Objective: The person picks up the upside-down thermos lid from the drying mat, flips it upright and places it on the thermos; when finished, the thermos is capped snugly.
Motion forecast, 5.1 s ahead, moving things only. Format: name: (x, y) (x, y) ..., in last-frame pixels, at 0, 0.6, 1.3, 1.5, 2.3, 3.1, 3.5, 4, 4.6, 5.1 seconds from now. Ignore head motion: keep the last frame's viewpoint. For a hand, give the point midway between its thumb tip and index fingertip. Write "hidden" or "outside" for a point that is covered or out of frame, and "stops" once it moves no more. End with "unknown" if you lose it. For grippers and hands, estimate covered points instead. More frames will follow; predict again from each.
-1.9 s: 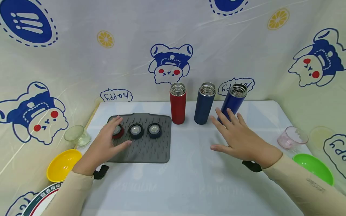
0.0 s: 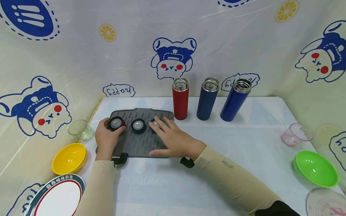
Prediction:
red thermos lid with steel top: (116, 124) (136, 123) (153, 129) (156, 130) (161, 127) (155, 112) (162, 89) (175, 78) (180, 79) (181, 81)
left hand: (114, 122) (134, 123) (153, 130) (155, 131) (154, 125) (153, 110) (161, 88) (173, 76) (179, 78) (180, 80)
right hand: (149, 139) (150, 133) (157, 129) (159, 128) (162, 125) (175, 114) (182, 109) (181, 102) stops

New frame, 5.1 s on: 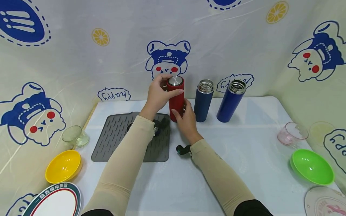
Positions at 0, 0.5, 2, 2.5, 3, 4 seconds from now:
left hand: (175, 82) (176, 83) (178, 75) (179, 76) (180, 77) (181, 79)

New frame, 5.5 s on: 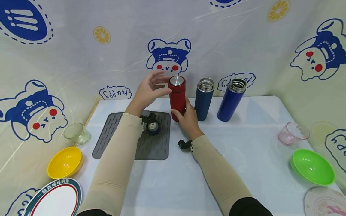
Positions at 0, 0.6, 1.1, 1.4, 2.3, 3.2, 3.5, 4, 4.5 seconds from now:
navy thermos lid with black top: (133, 127) (133, 127) (133, 127) (135, 127) (135, 123) (143, 118) (144, 119) (148, 121) (153, 118)
left hand: (166, 80) (139, 97) (131, 120) (133, 124) (135, 122) (145, 118) (146, 118) (150, 121) (152, 117)
right hand: (176, 102) (176, 102) (176, 102) (176, 102) (177, 103) (170, 104) (157, 114) (152, 120) (155, 116)

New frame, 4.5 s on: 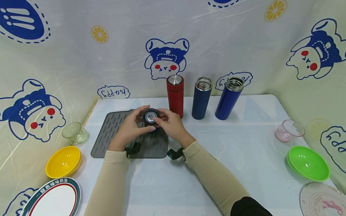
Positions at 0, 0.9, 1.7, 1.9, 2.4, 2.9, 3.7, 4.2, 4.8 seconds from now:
navy thermos lid with black top: (151, 117) (152, 114) (153, 117) (153, 117) (156, 105) (175, 90) (204, 77) (208, 77) (205, 78)
left hand: (150, 116) (147, 112) (149, 116) (150, 116) (154, 103) (173, 89) (201, 77) (208, 75) (205, 76)
right hand: (153, 115) (154, 113) (155, 117) (156, 116) (175, 100) (202, 90) (202, 91) (200, 94) (200, 94)

